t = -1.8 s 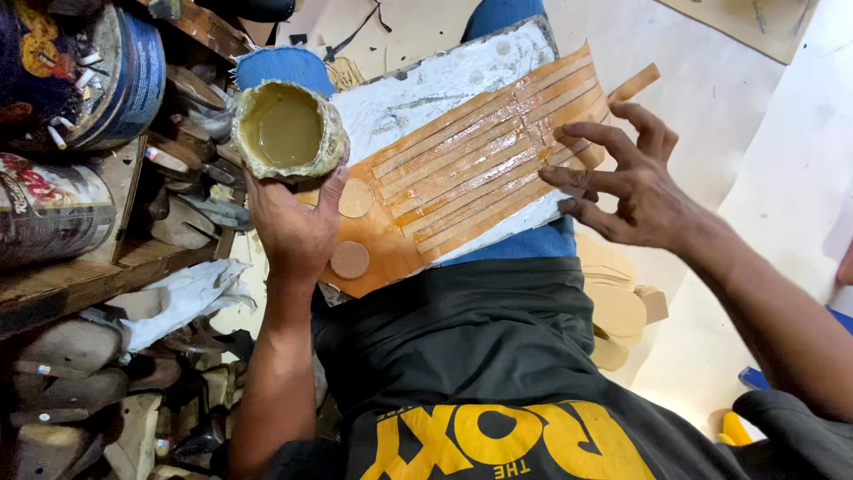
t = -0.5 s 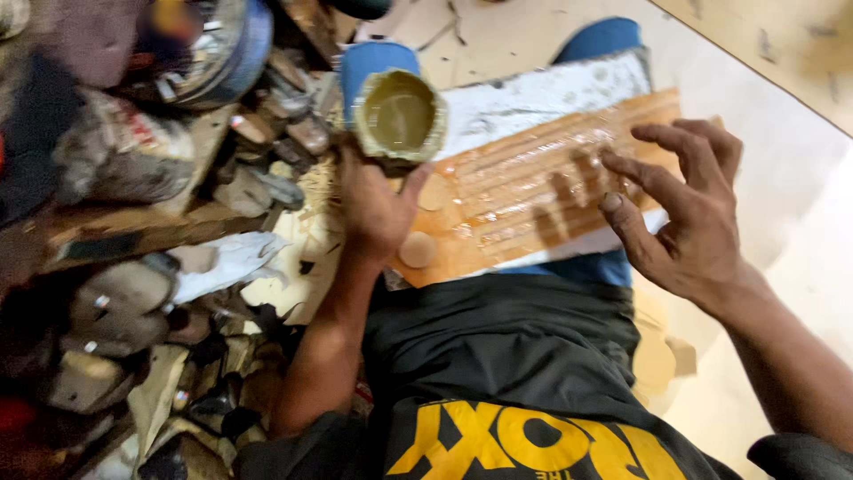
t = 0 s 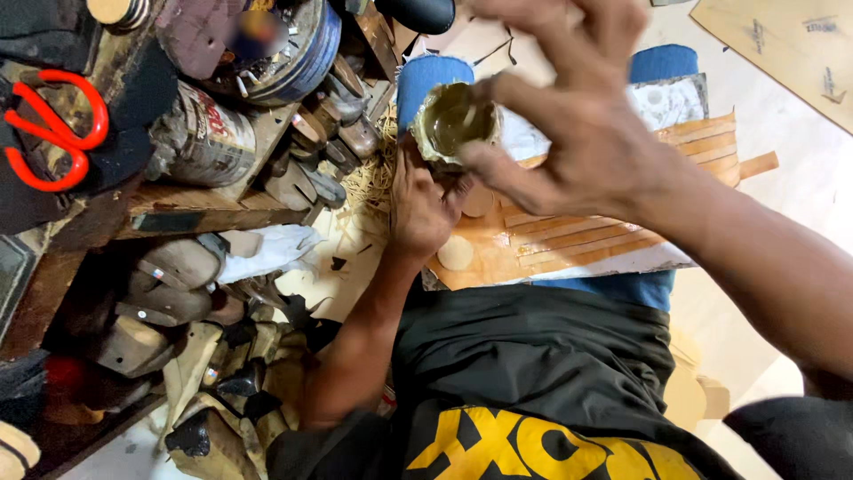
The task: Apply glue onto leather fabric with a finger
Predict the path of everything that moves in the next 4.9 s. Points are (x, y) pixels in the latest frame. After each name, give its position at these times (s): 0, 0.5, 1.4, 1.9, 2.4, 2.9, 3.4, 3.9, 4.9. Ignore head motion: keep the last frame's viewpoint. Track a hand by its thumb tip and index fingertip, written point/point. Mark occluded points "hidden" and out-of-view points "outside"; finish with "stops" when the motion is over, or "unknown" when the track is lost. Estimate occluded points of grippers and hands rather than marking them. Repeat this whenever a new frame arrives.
left hand: (463, 181)/(444, 141) (473, 170)/(418, 126) (470, 172)/(421, 132) (473, 167)/(415, 125) (473, 171)/(418, 124) (471, 172)/(420, 128) (471, 170)/(422, 125) (467, 177)/(424, 134) (475, 168)/(421, 122)
right hand: (464, 150)/(485, 107) (615, 208)/(608, 199) (591, 316)/(599, 253) (545, 316)/(517, 262) (545, 310)/(526, 257) (564, 313)/(536, 266) (651, 287)/(639, 240) (618, 285)/(614, 234) (492, 263)/(500, 201)

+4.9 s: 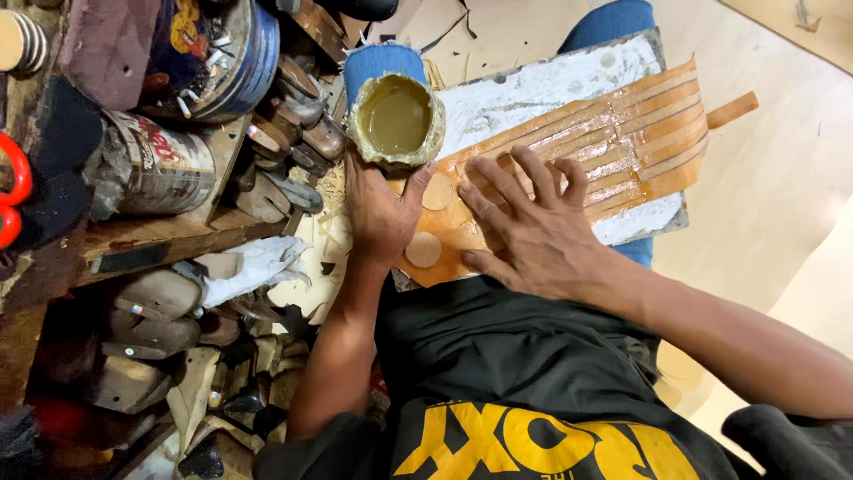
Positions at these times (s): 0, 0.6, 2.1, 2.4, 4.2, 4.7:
glue pot: (396, 121) (394, 126) (410, 115) (426, 110) stops
tan leather piece with strips and discs: (546, 167) (546, 167) (580, 171) (588, 168) (604, 175) (585, 182)
left hand: (431, 160)/(368, 119) (427, 166)/(375, 126) (445, 161)/(383, 111) (455, 158)/(390, 105) (414, 188)/(400, 163) (394, 215)/(351, 180)
right hand: (460, 256)/(461, 190) (501, 253)/(496, 195) (828, 83)/(829, 61) (808, 108)/(805, 96) unknown

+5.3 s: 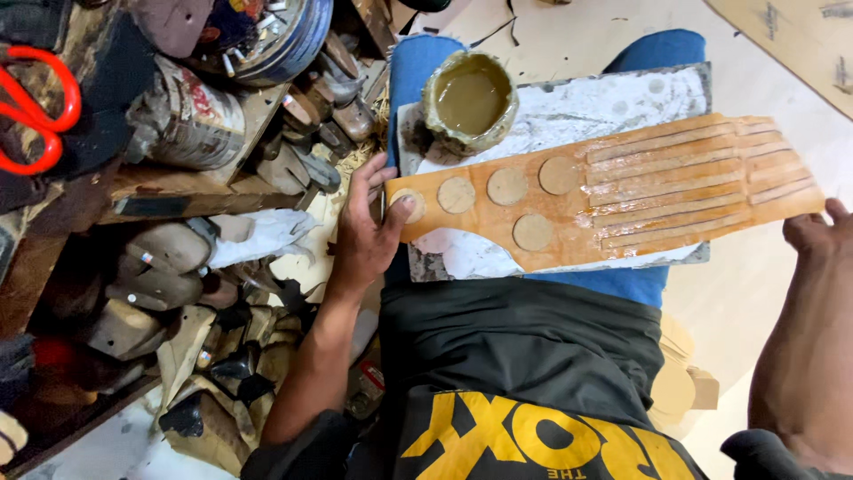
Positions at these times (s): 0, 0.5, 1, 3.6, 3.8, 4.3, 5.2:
tan leather piece with strips and discs: (606, 193) (592, 194) (583, 194) (589, 192) (589, 192) (584, 179) (581, 181)
left hand: (408, 198)/(383, 157) (459, 227)/(454, 196) (530, 268)/(539, 235) outside (717, 439)/(729, 406) (510, 246)/(511, 215) (525, 269)/(531, 224)
right hand: (829, 209)/(818, 198) (827, 173)/outside (608, 198)/(637, 125) (710, 161)/(781, 103) (704, 157)/(775, 101) (534, 245)/(544, 182) (577, 258)/(571, 206)

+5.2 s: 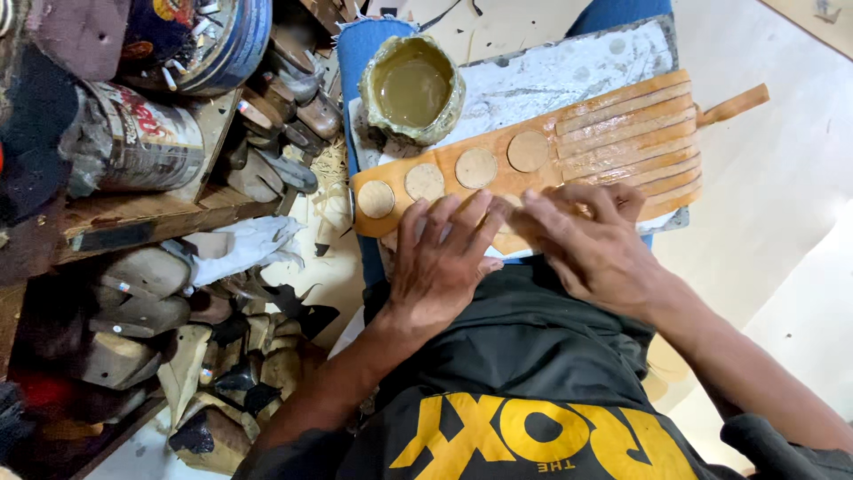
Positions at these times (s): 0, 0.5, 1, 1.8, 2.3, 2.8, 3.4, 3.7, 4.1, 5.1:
tan leather piece with strips and discs: (549, 157) (551, 160) (547, 175) (547, 175) (551, 164) (535, 167) (535, 174) (542, 181) (555, 188) (544, 200)
left hand: (501, 256)/(501, 210) (510, 273)/(517, 221) (482, 272)/(480, 222) (481, 235)/(470, 194) (519, 226)/(506, 166) (514, 216)/(491, 158) (482, 231)/(453, 178) (502, 244)/(457, 176) (518, 240)/(494, 169) (515, 240)/(489, 173)
right hand: (554, 239)/(539, 187) (580, 242)/(589, 187) (684, 195)/(762, 152) (659, 160)/(757, 68) (493, 244)/(499, 160) (518, 219)/(531, 132) (498, 231)/(512, 147) (553, 177)/(586, 103) (524, 155)/(481, 74) (467, 148)/(443, 89)

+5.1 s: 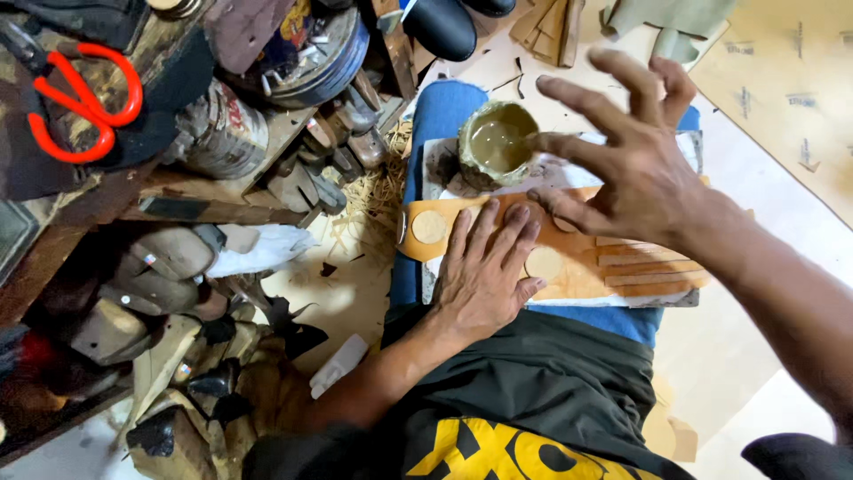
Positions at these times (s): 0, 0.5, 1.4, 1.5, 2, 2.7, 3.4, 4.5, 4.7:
tan leather piece with strips and discs: (580, 251) (583, 238) (581, 237) (581, 238) (574, 238) (578, 237) stops
left hand: (545, 282)/(535, 218) (542, 277)/(533, 223) (539, 276)/(533, 223) (541, 275)/(532, 225) (541, 277)/(523, 229) stops
right hand: (538, 188)/(529, 138) (614, 178)/(609, 177) (604, 247)/(590, 213) (601, 238)/(586, 202) (552, 223)/(544, 213) (611, 245)/(585, 201) (568, 253)/(564, 237) (580, 250)/(570, 193) (554, 245)/(543, 188)

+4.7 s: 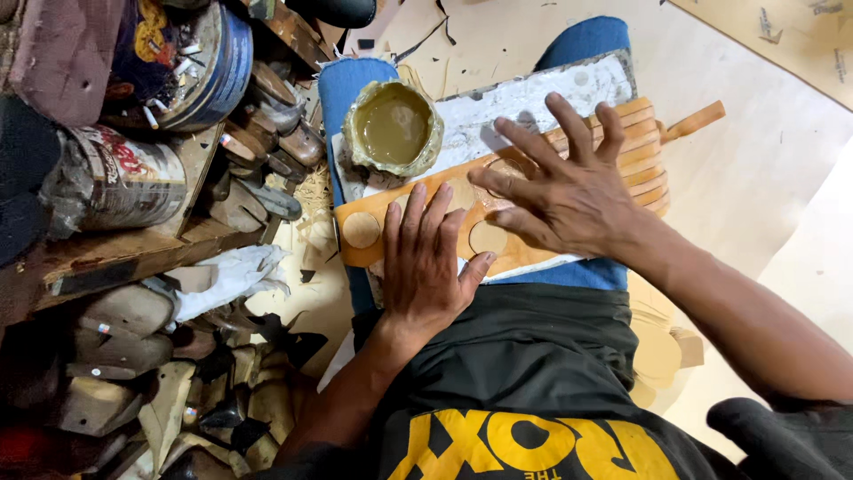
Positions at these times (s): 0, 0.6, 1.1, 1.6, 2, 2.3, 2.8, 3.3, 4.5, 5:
tan leather piece with strips and discs: (520, 197) (519, 200) (517, 199) (516, 199) (512, 199) (514, 200) (518, 198) (516, 222) stops
left hand: (492, 250)/(461, 211) (490, 249)/(458, 216) (491, 251)/(459, 219) (490, 253)/(460, 218) (490, 253)/(455, 220) (490, 253)/(456, 221) (491, 254)/(456, 218) (472, 247)/(448, 218) (436, 172)/(365, 108) (424, 176)/(365, 110)
right hand: (494, 222)/(468, 163) (491, 236)/(494, 154) (536, 226)/(527, 200) (499, 214)/(514, 161) (490, 220)/(479, 180) (518, 238)/(489, 201) (523, 219)/(526, 197) (413, 160)/(401, 123) (446, 176)/(454, 141) (523, 203)/(512, 190)

